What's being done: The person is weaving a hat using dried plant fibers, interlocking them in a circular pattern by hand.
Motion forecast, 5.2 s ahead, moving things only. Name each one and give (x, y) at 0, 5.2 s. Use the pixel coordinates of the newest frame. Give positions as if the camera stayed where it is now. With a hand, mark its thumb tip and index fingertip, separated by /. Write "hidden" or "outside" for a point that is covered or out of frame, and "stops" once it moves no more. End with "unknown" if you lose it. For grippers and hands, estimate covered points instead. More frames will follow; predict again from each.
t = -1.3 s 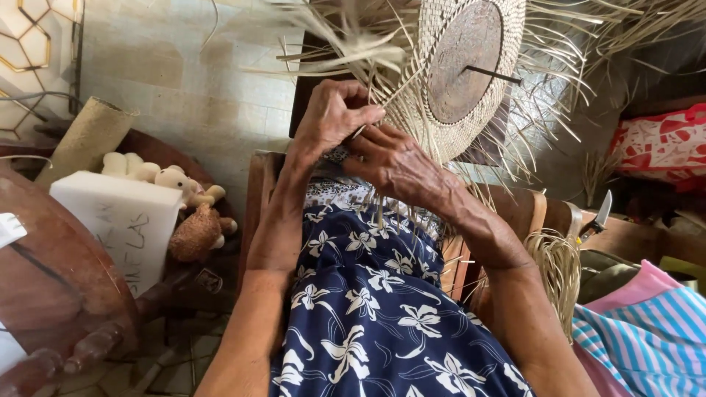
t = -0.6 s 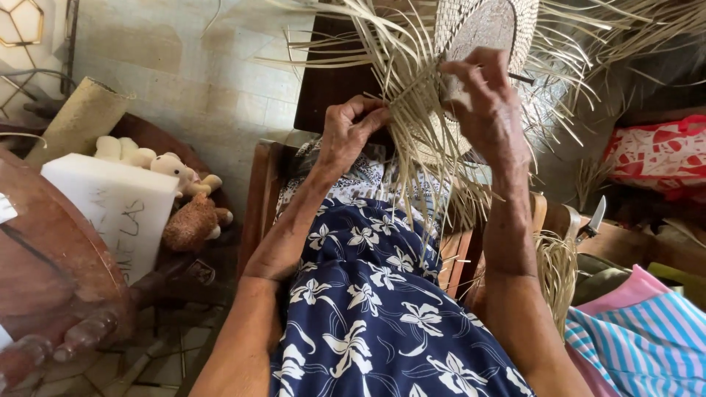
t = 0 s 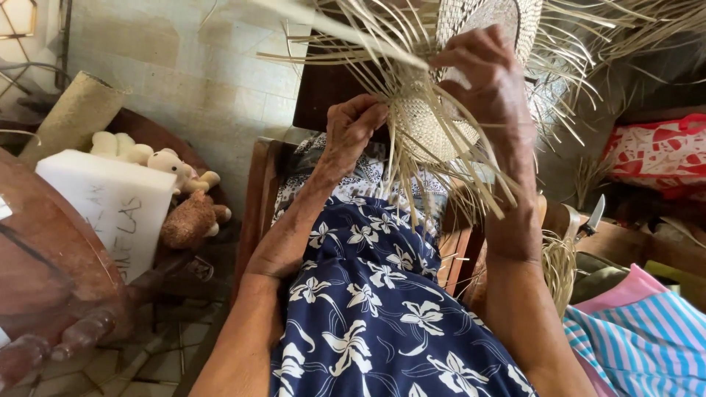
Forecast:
left hand: (385, 112)/(390, 108) (418, 111)/(425, 113)
right hand: (430, 76)/(430, 67) (425, 47)/(427, 64)

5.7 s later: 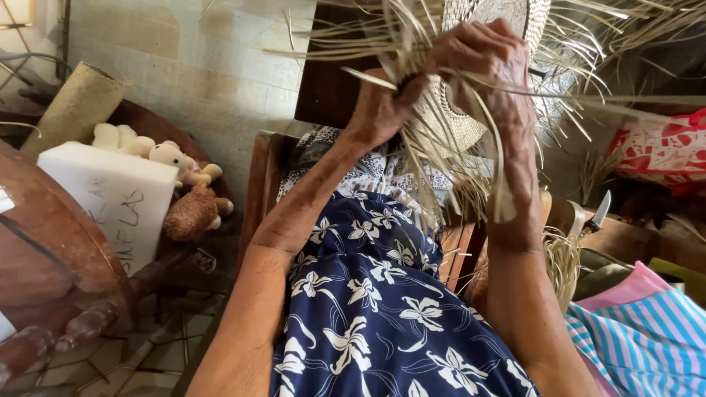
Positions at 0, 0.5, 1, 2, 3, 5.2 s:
left hand: (424, 79)/(422, 81) (425, 75)/(415, 74) (422, 74)/(425, 64) (434, 66)/(440, 58) (433, 70)/(436, 52) (387, 104)/(384, 106)
right hand: (421, 55)/(431, 64) (441, 68)/(446, 67) (440, 52)/(444, 64) (422, 41)/(446, 40) (442, 45)/(448, 50) (463, 67)/(466, 45)

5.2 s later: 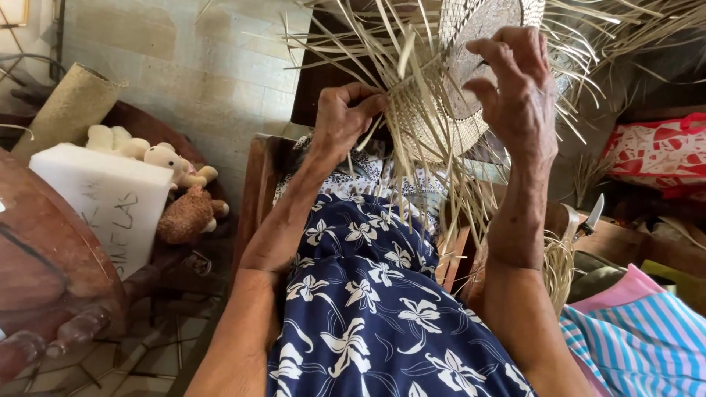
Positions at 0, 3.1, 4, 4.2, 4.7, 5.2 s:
partly woven straw hat on a round wooden form: (472, 68) (481, 60) (483, 59) (478, 60) stops
left hand: (388, 103)/(384, 105) (406, 100)/(404, 103) (410, 90)/(414, 88) (410, 89)/(410, 91) (409, 82)/(410, 90) (410, 89)/(409, 80)
right hand: (464, 67)/(467, 44) (401, 75)/(411, 84) (467, 49)/(476, 54) (422, 74)/(428, 78) (414, 72)/(420, 81) (417, 59)/(424, 67)

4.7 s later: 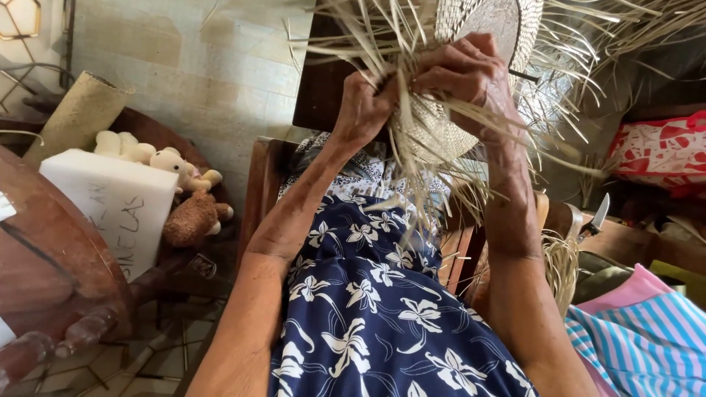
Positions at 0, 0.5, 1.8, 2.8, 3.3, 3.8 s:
left hand: (406, 83)/(407, 91) (407, 91)/(406, 81) (411, 89)/(415, 67) (421, 64)/(421, 65) (414, 73)/(407, 53) (418, 76)/(419, 70)
right hand: (409, 73)/(416, 82) (413, 60)/(419, 68) (430, 57)/(434, 65) (418, 38)/(435, 44) (426, 63)/(433, 73) (427, 31)/(435, 41)

